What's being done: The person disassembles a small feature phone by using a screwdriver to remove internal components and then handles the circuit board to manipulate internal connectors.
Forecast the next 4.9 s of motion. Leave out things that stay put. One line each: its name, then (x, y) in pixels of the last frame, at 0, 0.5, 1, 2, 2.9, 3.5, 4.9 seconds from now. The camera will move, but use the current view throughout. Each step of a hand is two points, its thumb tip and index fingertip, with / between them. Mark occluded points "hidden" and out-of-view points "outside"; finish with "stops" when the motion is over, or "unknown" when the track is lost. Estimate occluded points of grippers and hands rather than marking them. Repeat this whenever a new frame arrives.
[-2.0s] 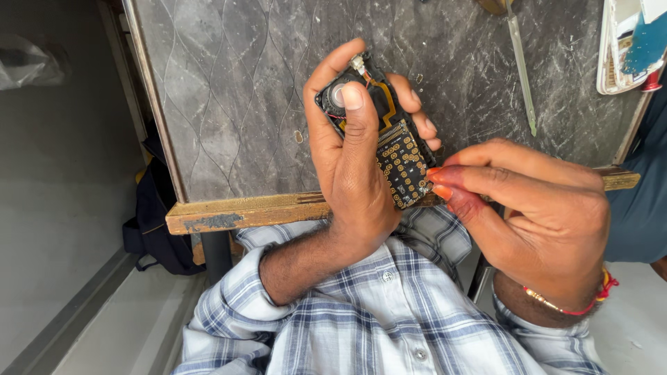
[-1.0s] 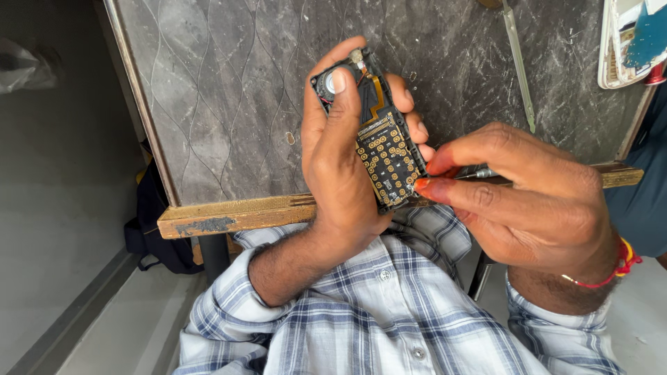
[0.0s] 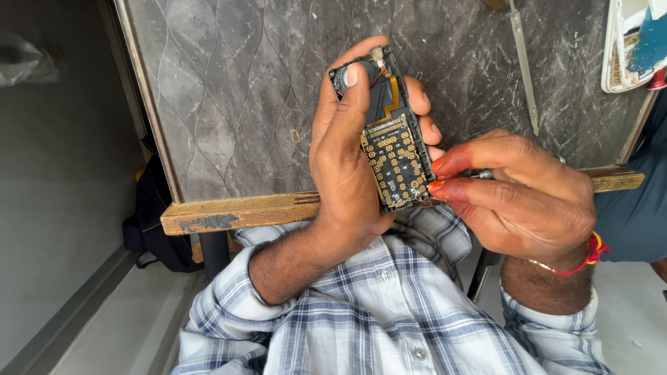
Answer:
circuit board with gold keypad contacts: (396, 164) (397, 166) (400, 170) (405, 169) (403, 168) (437, 173) (418, 139)
left hand: (344, 74)/(378, 46) (330, 88)/(364, 60) (337, 102)/(364, 70) (325, 116)/(344, 64) (340, 112)/(365, 59) (422, 120)/(388, 49) (372, 73)/(377, 38)
right hand: (428, 190)/(446, 178) (415, 220)/(438, 171) (453, 189)/(447, 173) (407, 217)/(445, 180) (400, 214)/(437, 166) (445, 227)/(475, 159) (451, 157)/(475, 140)

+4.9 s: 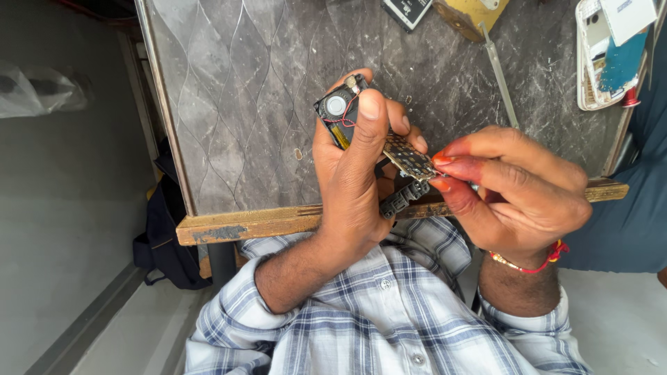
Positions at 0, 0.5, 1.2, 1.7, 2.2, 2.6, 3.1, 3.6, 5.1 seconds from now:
black feature phone chassis with speaker: (371, 144) (377, 147) (380, 145) (375, 141) (376, 140) (381, 133) (382, 131) (387, 131) (390, 125)
circuit board with gold keypad contacts: (409, 158) (402, 153) (396, 182) (396, 175) (399, 175) (399, 167) (401, 164) (404, 164) (406, 156)
left hand: (366, 103)/(371, 73) (346, 88)/(385, 81) (387, 102)/(391, 73) (373, 95)/(379, 69) (375, 101)/(382, 72) (338, 102)/(387, 75) (312, 106)/(391, 89) (327, 108)/(392, 82) (342, 105)/(396, 79)
right hand: (438, 174)/(458, 159) (435, 169)/(458, 151) (419, 206)/(425, 203) (410, 209)/(416, 207) (417, 206)/(436, 193) (404, 207)/(442, 170) (397, 200)/(436, 159) (401, 198)/(438, 158) (422, 189)/(454, 153)

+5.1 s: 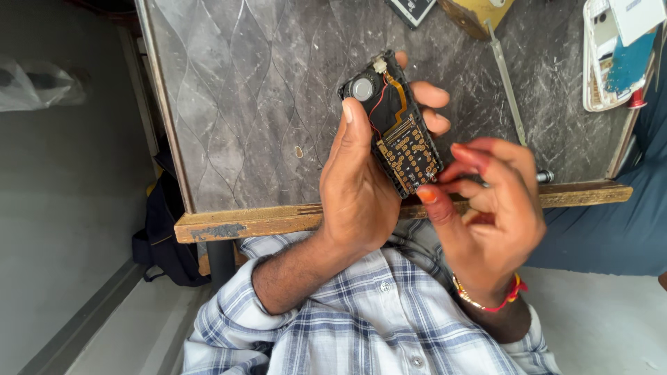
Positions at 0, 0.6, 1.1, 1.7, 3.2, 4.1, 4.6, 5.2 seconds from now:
black feature phone chassis with speaker: (392, 124) (392, 120) (383, 124) (388, 109) (414, 13) (408, 18) (408, 22) (414, 21)
circuit board with gold keypad contacts: (409, 155) (404, 152) (400, 158) (400, 144) (422, 57) (417, 61) (414, 70) (417, 69)
left hand: (343, 104)/(399, 77) (345, 110)/(403, 72) (325, 94)/(392, 63) (329, 71)/(404, 54) outside outside outside outside
right hand: (424, 190)/(457, 153) (404, 185)/(429, 150) (470, 180)/(477, 173) (419, 186)/(445, 172) (439, 121)/(448, 2) (431, 105)/(426, 16) (432, 94)/(433, 29) (431, 92)/(434, 28)

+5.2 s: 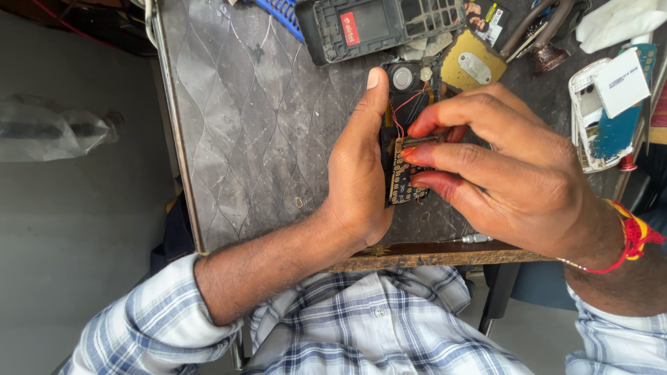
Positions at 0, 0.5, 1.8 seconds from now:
black feature phone chassis with speaker: (409, 133) (406, 131) (394, 111)
circuit board with gold keypad contacts: (410, 171) (406, 171) (405, 147)
left hand: (367, 82)/(425, 84) (368, 78)/(421, 96) (397, 77)/(391, 51)
right hand: (420, 188)/(419, 152) (417, 189)/(418, 147) (436, 197)/(441, 182)

